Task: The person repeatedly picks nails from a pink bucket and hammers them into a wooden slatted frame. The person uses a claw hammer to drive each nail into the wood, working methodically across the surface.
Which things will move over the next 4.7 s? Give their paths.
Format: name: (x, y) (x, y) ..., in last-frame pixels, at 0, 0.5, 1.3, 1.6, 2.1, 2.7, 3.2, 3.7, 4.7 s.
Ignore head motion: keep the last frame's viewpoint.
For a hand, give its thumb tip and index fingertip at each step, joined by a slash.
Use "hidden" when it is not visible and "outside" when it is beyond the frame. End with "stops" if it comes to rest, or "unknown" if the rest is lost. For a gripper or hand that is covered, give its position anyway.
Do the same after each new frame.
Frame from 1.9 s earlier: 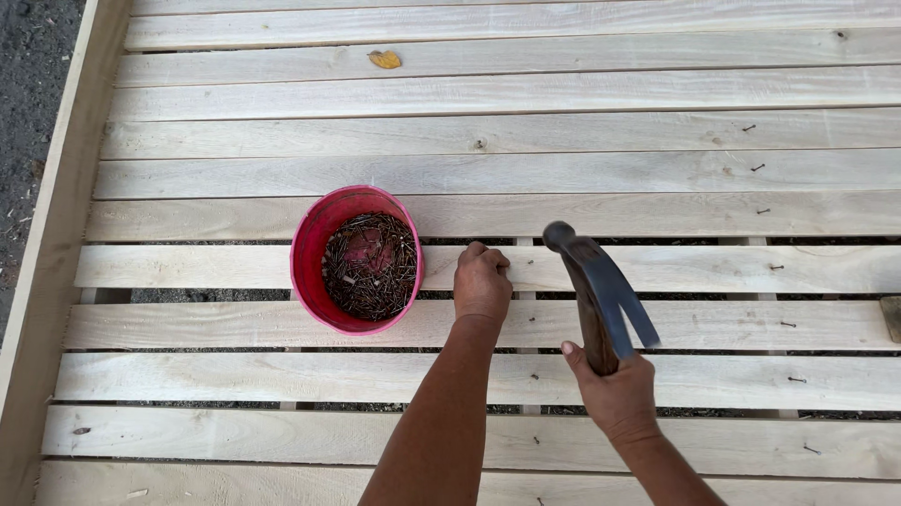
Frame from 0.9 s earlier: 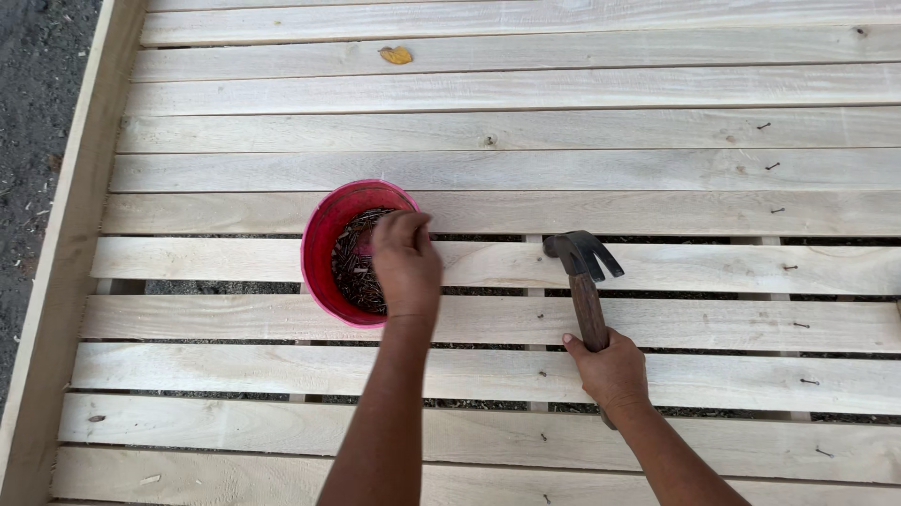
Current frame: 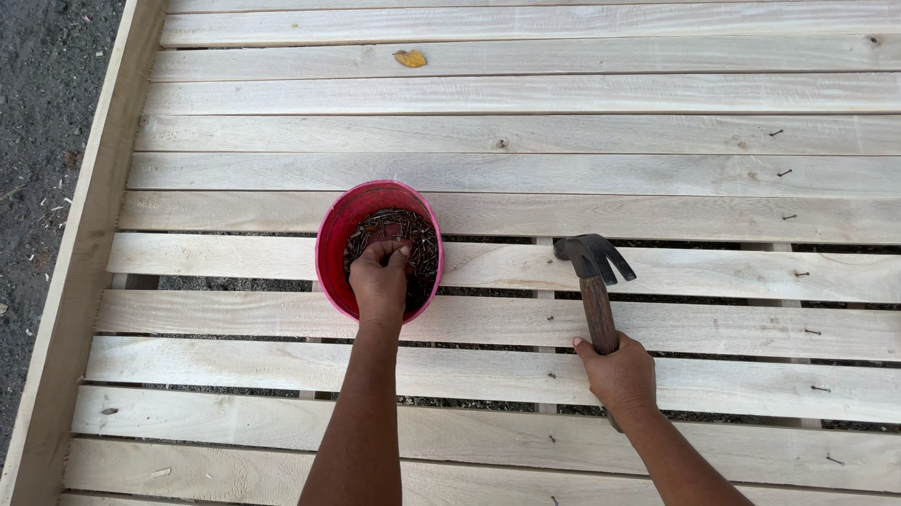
claw hammer: (595, 297) (595, 297) (594, 296) (605, 260) (602, 269) (599, 276) (599, 264) (593, 250) (579, 250)
small metal nail: hidden hidden (405, 238) (406, 226) (510, 183) (546, 212) stops
left hand: (405, 248)/(406, 247) (410, 257)/(415, 243) (391, 240)/(388, 223) (394, 224)/(395, 218) (500, 197)/(504, 189) (537, 224)/(538, 221) (538, 230)/(539, 228) (509, 233)/(510, 234) (507, 235)/(513, 234)
right hand: (573, 340)/(588, 367) (573, 340)/(588, 367) (572, 341)/(589, 362) (586, 306)/(602, 324) (588, 317)/(601, 339) (584, 324)/(601, 349) (575, 310)/(592, 331) (577, 299)/(595, 312) (576, 301)/(590, 306)

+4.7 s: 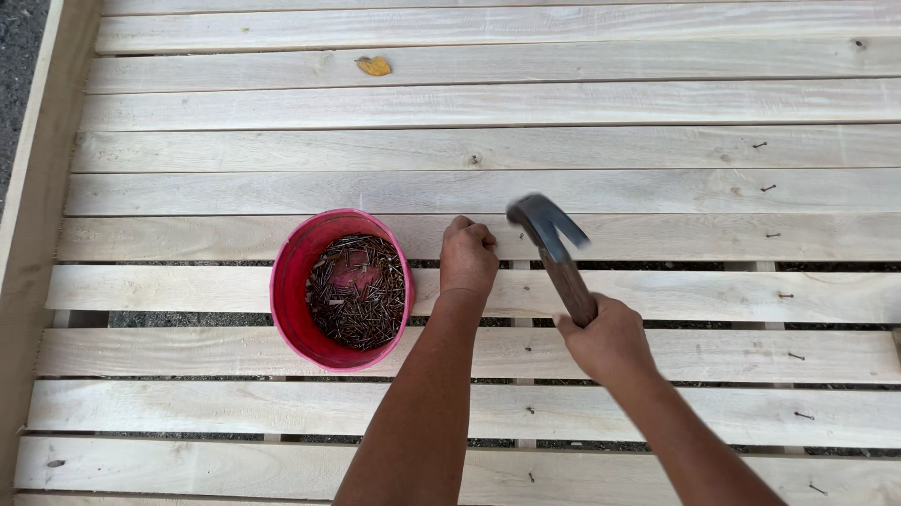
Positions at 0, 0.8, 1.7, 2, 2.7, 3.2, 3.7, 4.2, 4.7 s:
claw hammer: (559, 264) (585, 270) (589, 268) (591, 267) (599, 266) (605, 265) (603, 267) (600, 267) (595, 270)
left hand: (486, 247)/(492, 245) (390, 256)/(381, 242) (402, 280)/(392, 275) (409, 292)/(404, 267) (396, 285)/(402, 276) (397, 279)/(404, 266) (417, 280)/(416, 273) (391, 275)/(400, 263) (386, 244)/(389, 235)
right hand: (556, 319)/(571, 323) (570, 319)/(580, 339) (574, 319)/(584, 337) (575, 319)/(586, 336) (582, 318)/(592, 335) (589, 317)/(600, 333) (586, 319)/(598, 335) (584, 319)/(597, 335) (578, 322)/(592, 341)

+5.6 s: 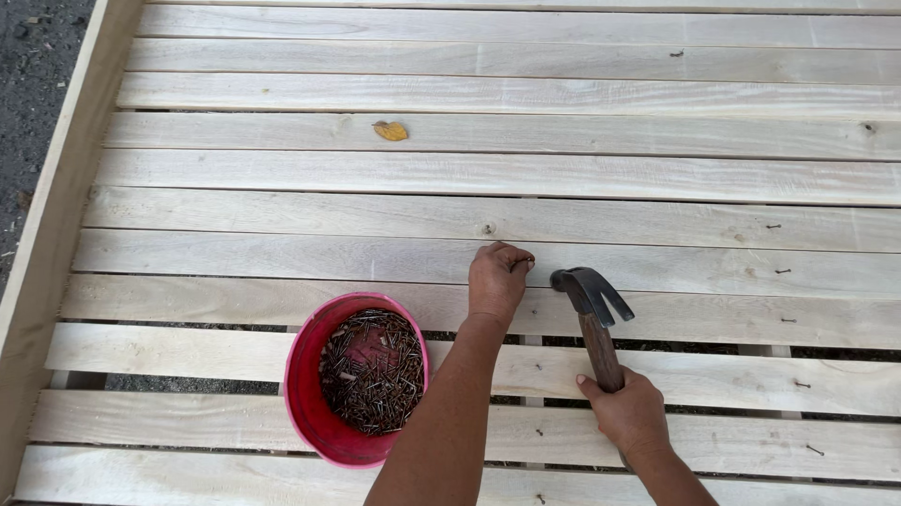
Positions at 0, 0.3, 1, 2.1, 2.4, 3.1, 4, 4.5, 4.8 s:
claw hammer: (595, 329) (597, 336) (586, 309) (580, 289) (578, 303) (596, 312) (602, 306) stops
left hand: (529, 261)/(529, 261) (532, 263)/(531, 261) (532, 269)/(533, 265) (505, 269)/(511, 267) (499, 272)/(511, 264) (459, 299)/(458, 278) (421, 312)/(416, 287) (410, 293)/(408, 293) (404, 295)/(407, 290)
right hand: (577, 379)/(593, 402) (577, 384)/(591, 410) (568, 360)/(587, 383) (565, 342)/(583, 359) (568, 357)/(585, 376) (573, 360)/(589, 376) (580, 356)/(593, 379) stops

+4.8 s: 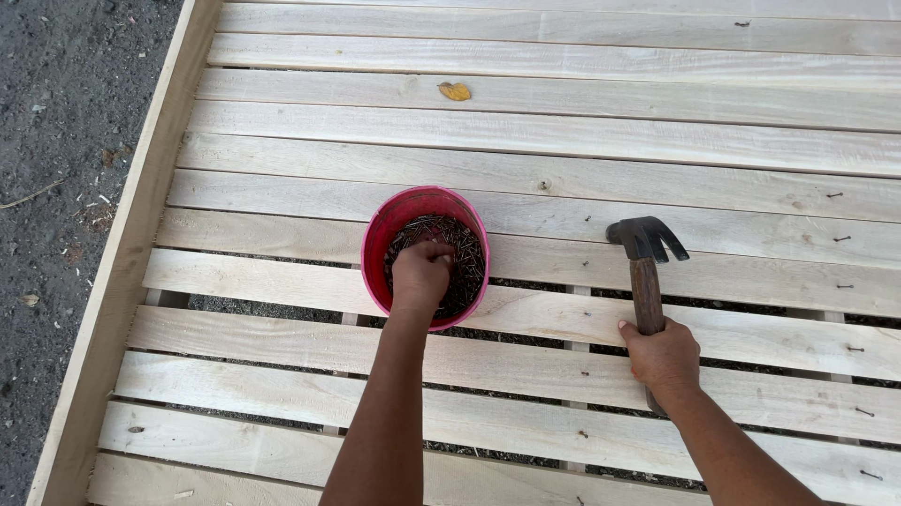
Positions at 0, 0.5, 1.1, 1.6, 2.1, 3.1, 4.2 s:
claw hammer: (645, 277) (644, 277) (643, 277) (644, 278) (644, 277) (644, 282) (649, 256)
small metal nail: hidden hidden hidden hidden hidden (439, 242) (585, 201)
left hand: (451, 255)/(453, 251) (452, 283)/(457, 268) (435, 259)/(448, 257) (451, 290)/(451, 271) (455, 262)/(453, 256) (435, 242)/(436, 228) (583, 197)/(584, 195)
right hand: (620, 325)/(632, 347) (620, 325)/(631, 348) (620, 325)/(631, 348) (620, 326)/(631, 348) (620, 326)/(631, 348) (615, 326)/(630, 351) (626, 304)/(642, 328)

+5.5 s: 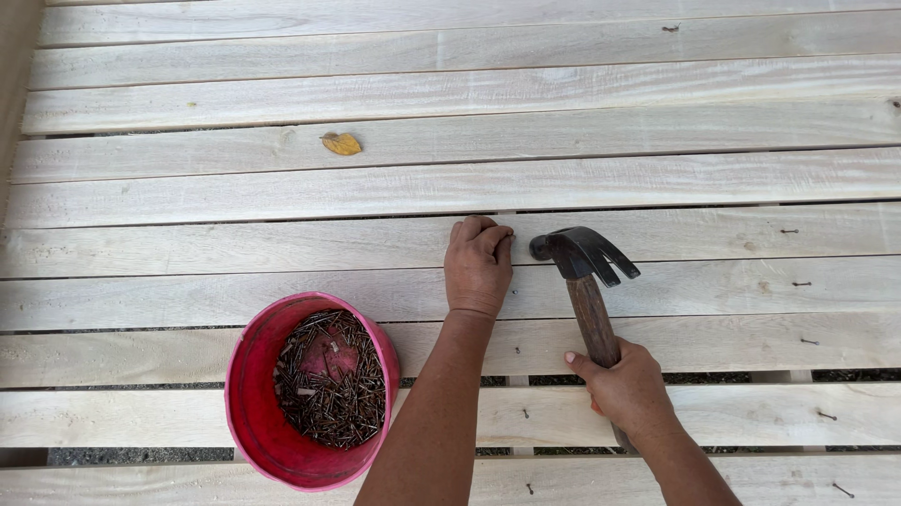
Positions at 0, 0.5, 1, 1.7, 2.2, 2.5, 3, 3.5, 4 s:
claw hammer: (587, 299) (578, 298) (574, 277) (558, 274) (568, 263) (555, 271) (573, 294) (612, 341) (530, 418)
pink bucket of nails: (313, 391) (313, 391) (313, 391) (313, 391) (313, 391) (313, 391) (313, 391) (326, 371) (288, 475)
left hand: (510, 237)/(509, 234) (510, 235)/(508, 233) (508, 235)/(506, 233) (484, 245)/(490, 238) (486, 241)/(492, 236) (486, 240)/(493, 236) (493, 241)/(497, 226) (403, 343)/(375, 306) (386, 417)/(366, 373)
right hand: (566, 357)/(590, 376) (558, 354)/(580, 377) (554, 335)/(576, 352) (548, 331)/(573, 352) (553, 327)/(579, 348) (543, 330)/(564, 351) (552, 348)/(577, 370) (572, 383)/(590, 409) (498, 466)/(511, 487)

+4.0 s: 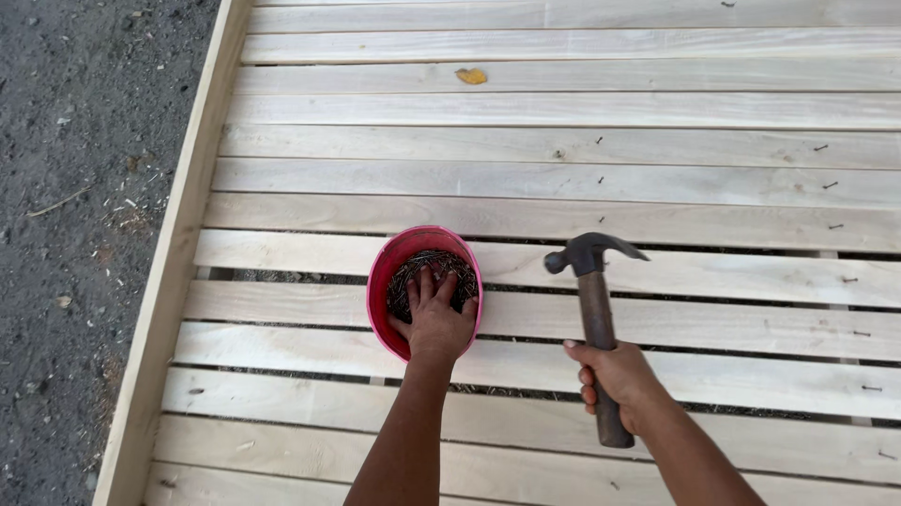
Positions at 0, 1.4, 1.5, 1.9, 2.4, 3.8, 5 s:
claw hammer: (595, 306) (441, 456) (439, 461) (441, 477) (449, 491) (447, 496) outside
pink bucket of nails: (424, 295) (246, 468) (227, 490) outside stops
left hand: (473, 305)/(454, 275) (338, 420)/(336, 383) (327, 442)/(323, 398) (313, 464)/(321, 440) (303, 452)/(298, 444) (302, 459)/(299, 450) (389, 474)/(385, 473)
right hand: (566, 345)/(576, 362) (420, 504)/outside (416, 505)/outside outside outside outside outside

